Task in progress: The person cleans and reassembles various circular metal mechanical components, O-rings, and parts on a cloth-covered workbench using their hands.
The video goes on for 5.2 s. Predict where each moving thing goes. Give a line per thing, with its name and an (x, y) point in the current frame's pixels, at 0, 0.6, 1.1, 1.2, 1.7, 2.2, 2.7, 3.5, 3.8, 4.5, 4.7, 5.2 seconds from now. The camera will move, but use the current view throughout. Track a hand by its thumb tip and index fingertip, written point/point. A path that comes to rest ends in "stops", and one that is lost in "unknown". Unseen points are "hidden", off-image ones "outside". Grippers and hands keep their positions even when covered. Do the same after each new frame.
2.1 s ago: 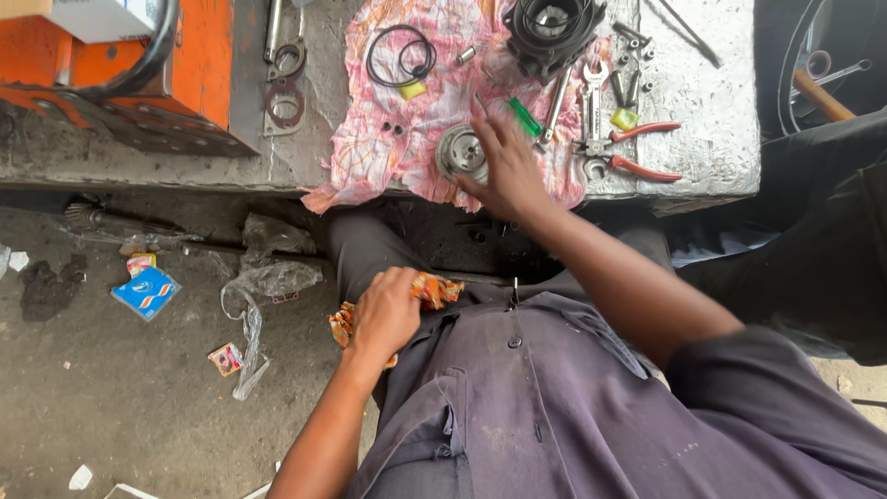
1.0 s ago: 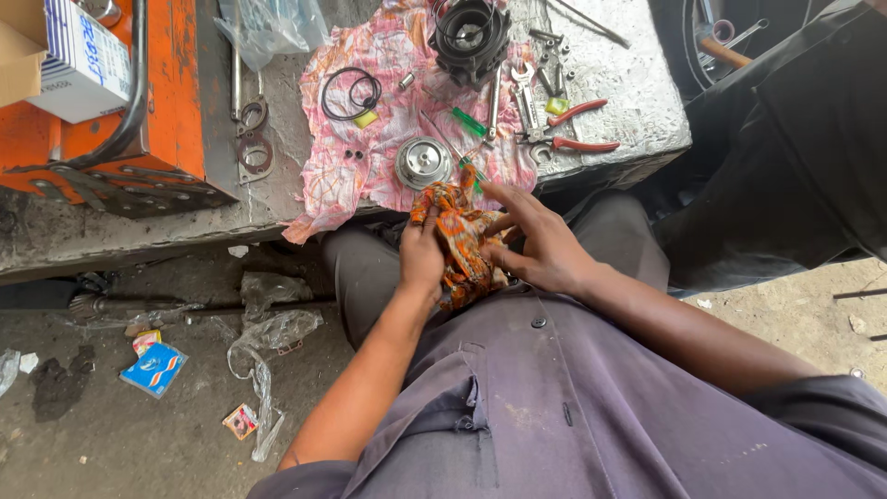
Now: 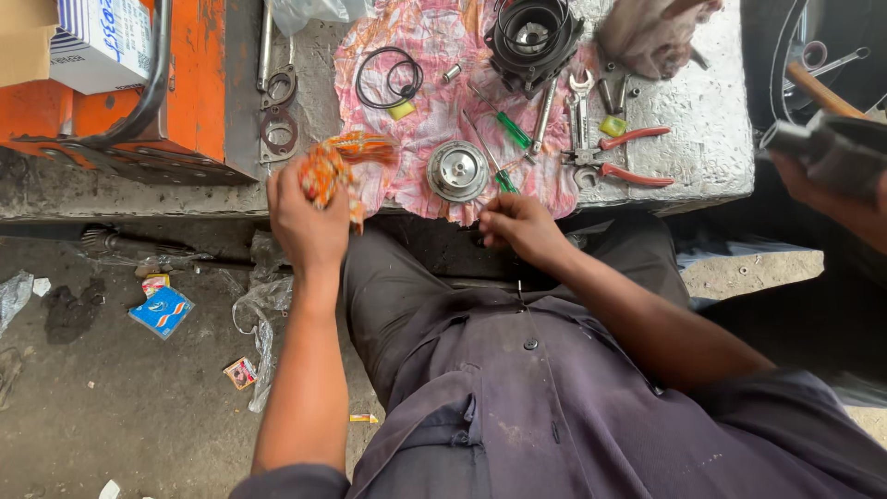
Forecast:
orange patterned rag: (337, 166) (316, 155) (315, 153) (316, 151) (311, 151) (332, 155) stops
small black O-ring: (403, 79) (403, 79) (405, 64) (403, 58) (469, 175) (462, 161) stops
left hand: (338, 189)/(305, 163) (348, 165)/(315, 145) (350, 163)/(313, 142) (350, 162)/(312, 140) (361, 156)/(313, 122) (448, 170)/(443, 151) (442, 167)/(441, 153) (445, 147)/(439, 152) (446, 142)/(436, 151) (446, 137)/(434, 156) stops
right hand: (483, 215)/(480, 218) (435, 95)/(418, 93) (408, 79)/(404, 76) (406, 84)/(407, 80) (490, 172)/(488, 172) (484, 153)/(484, 155) (481, 154)/(482, 156) (475, 143)/(481, 153) (476, 143)/(481, 146) (471, 137)/(477, 145) (471, 137)/(477, 150) (471, 138)/(476, 152)

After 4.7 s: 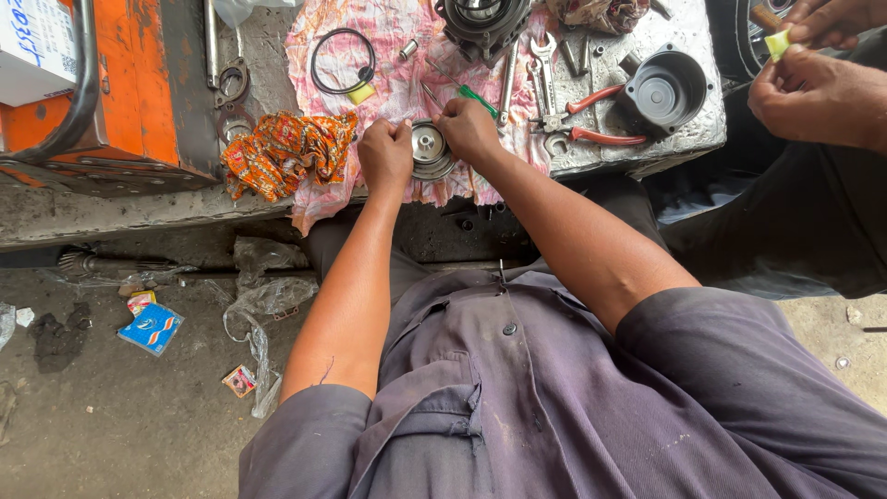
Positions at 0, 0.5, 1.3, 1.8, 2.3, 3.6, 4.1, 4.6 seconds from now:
left hand: (408, 120)/(398, 141) (409, 120)/(396, 148) (410, 120)/(401, 150) (405, 139)/(407, 151) (411, 152)/(402, 144) (406, 162)/(407, 136) (403, 156)/(408, 128) (401, 139)/(409, 130)
right hand: (433, 117)/(442, 129) (432, 117)/(440, 132) (432, 121)/(445, 137) (439, 121)/(450, 126) (446, 145)/(442, 123) (451, 155)/(445, 128) (447, 144)/(442, 132) (451, 135)/(445, 135)

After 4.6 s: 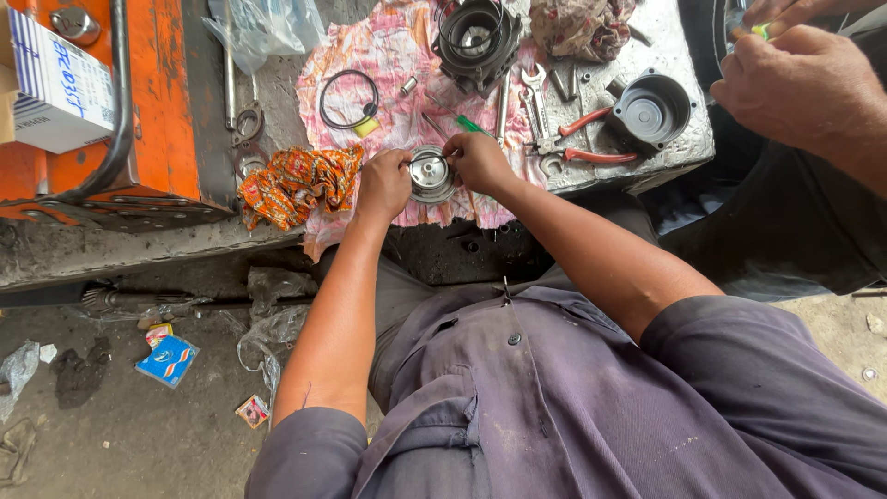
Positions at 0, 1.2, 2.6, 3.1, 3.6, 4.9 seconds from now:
round silver metal piston: (430, 173) (435, 174) (435, 175) (435, 173) (421, 175) (486, 258)
left hand: (403, 164)/(409, 156) (414, 155)/(416, 160) (421, 156)/(420, 150) (421, 157)/(418, 152) (411, 154)/(410, 175) (523, 301)/(489, 209)
right hand: (449, 158)/(443, 159) (444, 150)/(443, 151) (438, 148)/(442, 148) (437, 148)/(444, 146) (423, 202)/(436, 165) (499, 237)/(477, 240)

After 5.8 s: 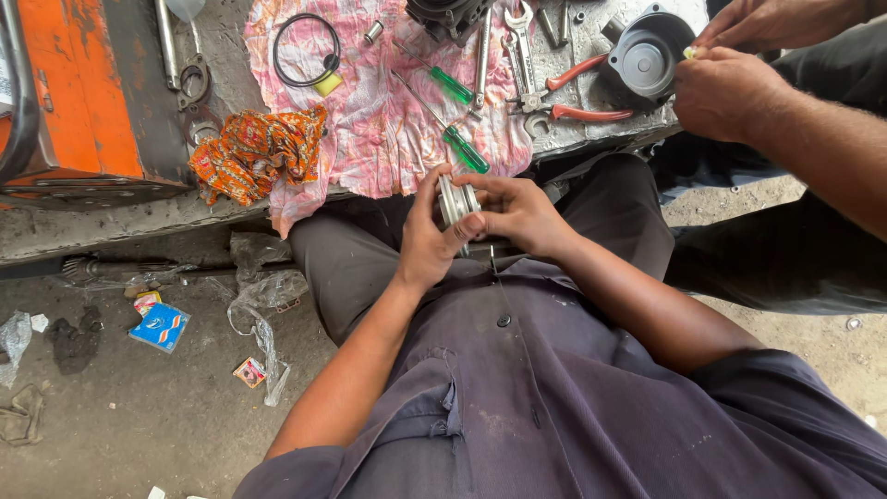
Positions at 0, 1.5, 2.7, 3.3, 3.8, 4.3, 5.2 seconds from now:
round silver metal piston: (459, 208) (396, 126) stops
small yellow grease sachet: (328, 83) (326, 53) (490, 119) (493, 117) (488, 110) stops
small green-handled screwdriver: (442, 78) (445, 76) (528, 137) (515, 126) (504, 116) (508, 127) (531, 133)
left hand: (475, 223)/(449, 169) (333, 62)/(336, 64) (485, 128)/(483, 126) stops
right hand: (471, 219)/(456, 182) (458, 85)/(470, 76) (531, 144)/(523, 132) (521, 137)/(513, 131) (520, 135)/(510, 125) (513, 136)/(510, 136) (523, 139)/(528, 130)

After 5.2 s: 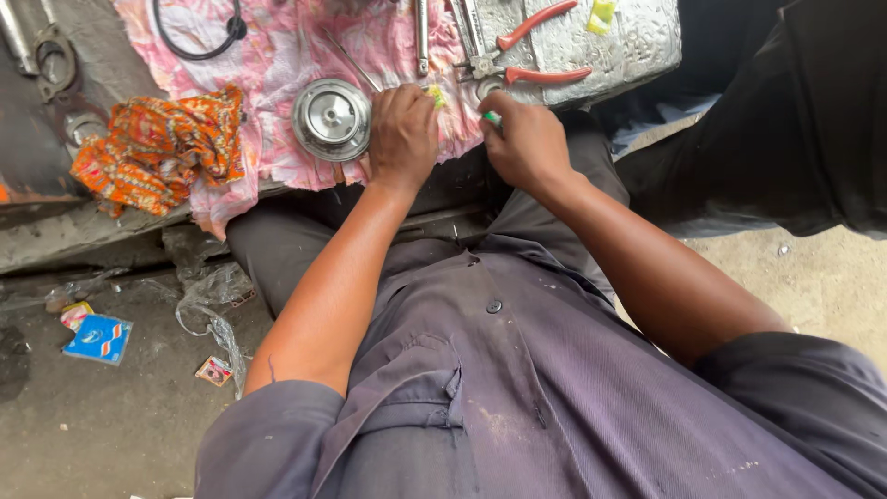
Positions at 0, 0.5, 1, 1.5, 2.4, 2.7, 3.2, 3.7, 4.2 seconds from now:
small yellow grease sachet: (437, 96) (428, 101) (428, 101) (428, 101) (428, 101) (435, 147) (420, 194) (415, 200) (414, 200)
small green-handled screwdriver: (491, 116) (468, 129) (462, 121) (455, 112) (465, 98) stops
left hand: (435, 111)/(431, 107) (419, 137)/(412, 123) (344, 146)/(290, 103) (366, 150)/(348, 122) (424, 110)/(424, 101) (425, 166)/(420, 145) (421, 202)/(424, 197) (416, 206)/(420, 205) (414, 203)/(416, 207)
right hand: (483, 123)/(487, 112) (468, 139)/(461, 125) (403, 149)/(405, 131) (453, 126)/(454, 102) (447, 121)/(453, 110) (437, 157)/(425, 148) (436, 201)/(423, 175) (432, 203)/(413, 185) (431, 202)/(416, 192)

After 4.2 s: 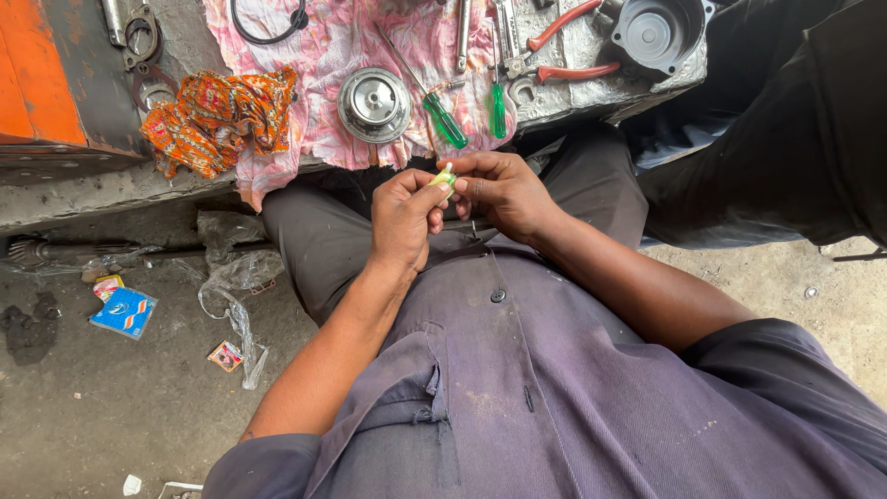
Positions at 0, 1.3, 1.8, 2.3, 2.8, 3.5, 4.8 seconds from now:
round silver metal piston: (374, 104) (374, 104) (374, 104) (374, 104) (376, 95) (398, 113) (441, 182)
small yellow grease sachet: (443, 180) (444, 164) (444, 150) (459, 124) (474, 99) stops
left hand: (444, 182)/(444, 186) (449, 167)/(447, 176) (449, 155)/(447, 156) (477, 85)/(477, 82) (356, 106)/(354, 110) (389, 110)/(377, 113) (458, 203)/(428, 128)
right hand: (460, 183)/(446, 172) (466, 176)/(446, 151) (485, 173)/(465, 150) (526, 170)/(510, 157) (514, 167)/(498, 156) (481, 170)/(479, 115) (468, 225)/(451, 156)

